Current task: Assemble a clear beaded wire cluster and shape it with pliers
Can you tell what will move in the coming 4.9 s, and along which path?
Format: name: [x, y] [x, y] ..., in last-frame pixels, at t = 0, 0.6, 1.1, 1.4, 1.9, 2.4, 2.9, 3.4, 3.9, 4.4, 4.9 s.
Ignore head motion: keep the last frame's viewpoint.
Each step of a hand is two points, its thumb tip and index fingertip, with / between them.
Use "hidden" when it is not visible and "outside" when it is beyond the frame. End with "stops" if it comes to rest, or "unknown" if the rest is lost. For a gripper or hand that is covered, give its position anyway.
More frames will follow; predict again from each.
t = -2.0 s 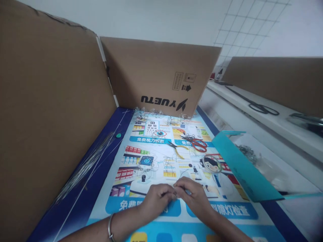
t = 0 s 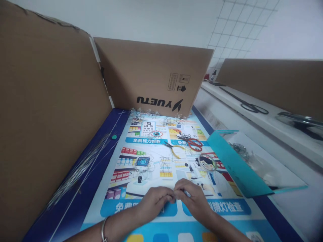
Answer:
red-handled scissors: [191, 143] [191, 143] [191, 143] [191, 143] [188, 140] [200, 151] [187, 195] [185, 196] stops
thin flat wire strip: [174, 192] [173, 194] [167, 186] [164, 185] [166, 181] [168, 177] [167, 181] [168, 187] stops
left hand: [170, 196]/[176, 201] [166, 201]/[172, 208] [168, 187]/[167, 197] [165, 183]/[165, 195] [165, 182]/[166, 186] [163, 182]/[166, 185] [165, 184]/[168, 187] [166, 190]/[171, 190] stops
right hand: [175, 190]/[176, 195] [176, 188]/[176, 192] [169, 182]/[171, 186] [177, 165]/[179, 166] [189, 144]/[189, 140] [196, 152]/[196, 146] [184, 202]/[178, 192] [178, 199]/[176, 195] [178, 201]/[177, 196] stops

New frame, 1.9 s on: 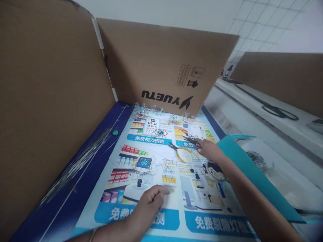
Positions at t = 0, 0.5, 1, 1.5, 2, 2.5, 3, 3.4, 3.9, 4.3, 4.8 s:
red-handled scissors: [196, 143] [211, 159] [194, 214] [192, 218] [193, 219] [192, 218] [192, 218] [192, 218] [191, 224] [191, 218] [190, 214]
thin flat wire strip: [169, 190] [171, 186] [169, 191] [171, 198] [171, 199] [171, 199] [171, 199] [171, 199] [173, 208] [172, 204] [173, 202]
left hand: [167, 192]/[169, 195] [165, 192]/[169, 194] [168, 195]/[171, 197] [168, 202]/[174, 202] [169, 202]/[174, 202] [170, 203]/[174, 202] [170, 203]/[175, 203] [171, 201]/[174, 203] [173, 209]/[175, 213] [174, 208]/[173, 211] [172, 208]/[172, 210]
right hand: [196, 148]/[196, 142] [206, 159]/[205, 151] [190, 220]/[182, 206] [183, 217]/[180, 209] [183, 220]/[181, 211] [183, 220]/[181, 212] [183, 220]/[180, 212] [182, 220]/[179, 212] [179, 224]/[185, 229] [181, 210]/[185, 223] [185, 218]/[180, 222]

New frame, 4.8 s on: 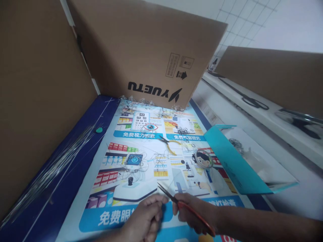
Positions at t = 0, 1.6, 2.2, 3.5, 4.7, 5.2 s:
red-handled scissors: [185, 206] [182, 130] [185, 132] stops
thin flat wire strip: [167, 195] hidden [156, 183] [156, 186] hidden hidden
right hand: [179, 209]/[174, 212] [181, 134]/[181, 129] [168, 184]/[170, 188] [160, 195]/[159, 198] [176, 187]/[173, 187] [202, 148]/[202, 146]

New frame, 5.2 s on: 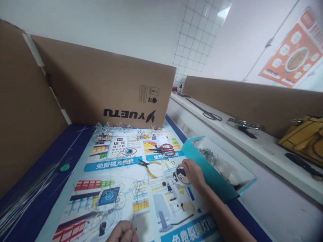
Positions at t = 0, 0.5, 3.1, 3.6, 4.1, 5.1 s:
thin flat wire strip: hidden [133, 223] hidden outside stops
clear beaded wire cluster: hidden hidden [136, 189] [136, 189] [132, 193] [128, 190]
right hand: [180, 165]/[180, 162] [177, 166]/[175, 165] outside [147, 233]/outside [141, 196]/[140, 202] [128, 192]/[131, 194]

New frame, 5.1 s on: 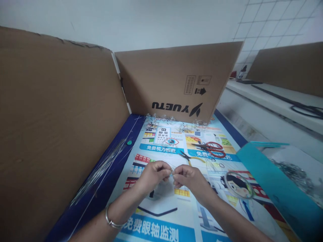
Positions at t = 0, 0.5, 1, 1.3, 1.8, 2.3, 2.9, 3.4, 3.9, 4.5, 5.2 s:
yellow-handled pliers: [190, 159] [190, 159] [190, 159] [190, 159] [188, 158] [188, 156] [185, 165] [174, 177] stops
clear beaded wire cluster: [172, 173] [173, 175] [173, 175] [172, 169] [163, 165] [162, 166] [159, 165] [162, 171] stops
left hand: [170, 171]/[171, 174] [173, 171]/[172, 172] [171, 173]/[174, 174] [168, 165]/[168, 170] [165, 160]/[164, 166] [163, 158]/[161, 165] [157, 154]/[159, 160] [161, 158]/[163, 164] stops
right hand: [173, 175]/[175, 177] [173, 174]/[175, 176] [173, 176]/[173, 178] [183, 170]/[181, 168] [192, 164]/[189, 158] [194, 163]/[190, 156] [185, 169]/[182, 161] [179, 180]/[177, 173] stops

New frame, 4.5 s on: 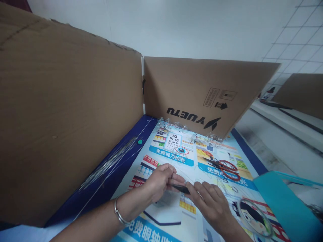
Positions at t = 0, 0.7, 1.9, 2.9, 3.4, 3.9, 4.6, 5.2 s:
clear beaded wire cluster: [172, 179] [172, 179] [173, 180] [176, 177] [174, 177] [175, 181] [174, 182] [179, 181]
left hand: [176, 166]/[175, 173] [176, 166]/[175, 173] [177, 167]/[176, 175] [180, 168]/[182, 177] [178, 169]/[179, 169] [179, 171]/[180, 174] [179, 171]/[180, 176] [184, 173]/[187, 180]
right hand: [190, 194]/[186, 185] [191, 193]/[188, 185] [194, 192]/[188, 185] [190, 192]/[190, 186] [195, 194]/[187, 186] [196, 197]/[184, 188] [189, 195]/[184, 187] [186, 198]/[186, 192]

